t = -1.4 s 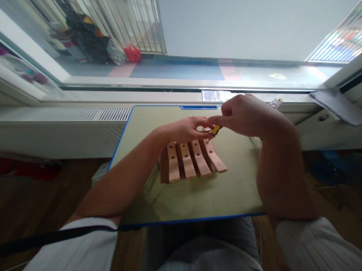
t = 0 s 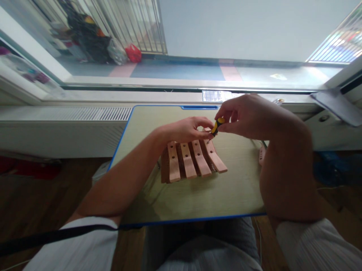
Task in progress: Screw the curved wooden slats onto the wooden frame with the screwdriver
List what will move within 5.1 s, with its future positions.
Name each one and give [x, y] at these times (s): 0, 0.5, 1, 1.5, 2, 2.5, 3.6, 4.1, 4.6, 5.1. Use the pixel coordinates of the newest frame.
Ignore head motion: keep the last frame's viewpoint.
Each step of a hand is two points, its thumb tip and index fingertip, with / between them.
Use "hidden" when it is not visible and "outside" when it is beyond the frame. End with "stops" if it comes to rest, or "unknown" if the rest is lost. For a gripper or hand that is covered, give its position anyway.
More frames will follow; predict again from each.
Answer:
right hand: [220, 129]/[219, 126] [209, 122]/[224, 124] [217, 131]/[216, 127] [208, 124]/[226, 124] [216, 130]/[219, 127] [207, 123]/[224, 125] [207, 125]/[223, 125] [215, 130]/[216, 126] [207, 125]/[222, 125] [217, 131]/[216, 129]

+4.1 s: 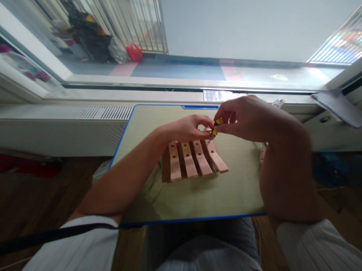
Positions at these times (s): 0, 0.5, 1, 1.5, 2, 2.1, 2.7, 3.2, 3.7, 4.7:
right hand: [216, 130]/[218, 126] [209, 125]/[224, 125] [219, 131]/[218, 129] [210, 126]/[226, 127] [218, 130]/[215, 127] [217, 129]/[217, 127] [211, 128]/[219, 124] [217, 128]/[217, 126] [210, 124]/[223, 124] [212, 125]/[221, 125]

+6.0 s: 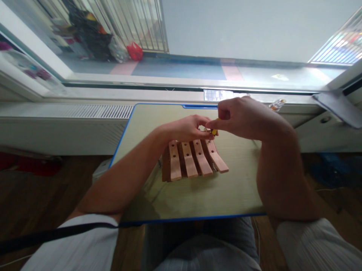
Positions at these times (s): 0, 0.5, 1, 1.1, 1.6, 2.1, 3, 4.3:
right hand: [210, 126]/[222, 125] [216, 128]/[217, 126] [211, 125]/[223, 125] [211, 125]/[223, 125] [208, 126]/[224, 126] [216, 128]/[215, 124] [211, 125]/[221, 124] [210, 125]/[224, 125]

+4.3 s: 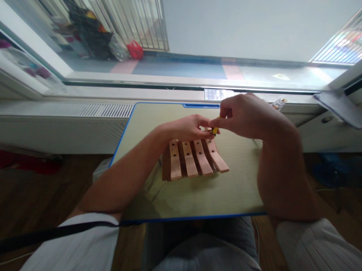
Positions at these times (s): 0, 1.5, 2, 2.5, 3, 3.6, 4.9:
right hand: [211, 124]/[224, 124] [212, 124]/[225, 125] [219, 128]/[218, 126] [215, 126]/[221, 126] [212, 124]/[225, 125] [219, 127]/[218, 125] [216, 128]/[219, 127]

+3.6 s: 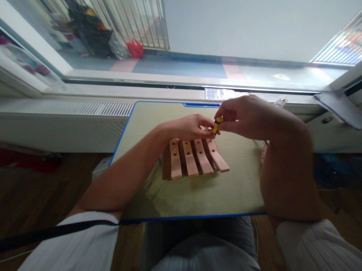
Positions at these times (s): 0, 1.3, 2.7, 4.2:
right hand: [221, 127]/[219, 125] [217, 128]/[221, 127] [211, 125]/[222, 125] [214, 127]/[223, 125]

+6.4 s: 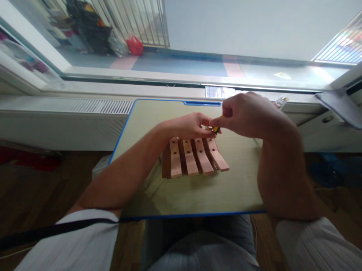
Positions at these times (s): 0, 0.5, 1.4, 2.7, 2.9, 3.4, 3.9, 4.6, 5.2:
yellow and black screwdriver: [217, 129] [217, 126] [216, 126] [224, 127] [236, 126] [237, 124] [238, 126] [235, 131] [235, 130]
left hand: [216, 138]/[217, 136] [215, 138]/[217, 137] [211, 139]/[215, 135] [205, 139]/[208, 131] [185, 128]/[187, 118] [159, 157]/[153, 159] [155, 160]/[151, 160] [151, 166]/[144, 168] [194, 145]/[191, 140]
right hand: [213, 123]/[226, 124] [219, 128]/[224, 126] [209, 124]/[224, 129] [219, 131]/[226, 130] [231, 127]/[240, 133] [242, 114]/[245, 124] [239, 117]/[244, 127] [236, 122]/[242, 132] [239, 121]/[240, 129]

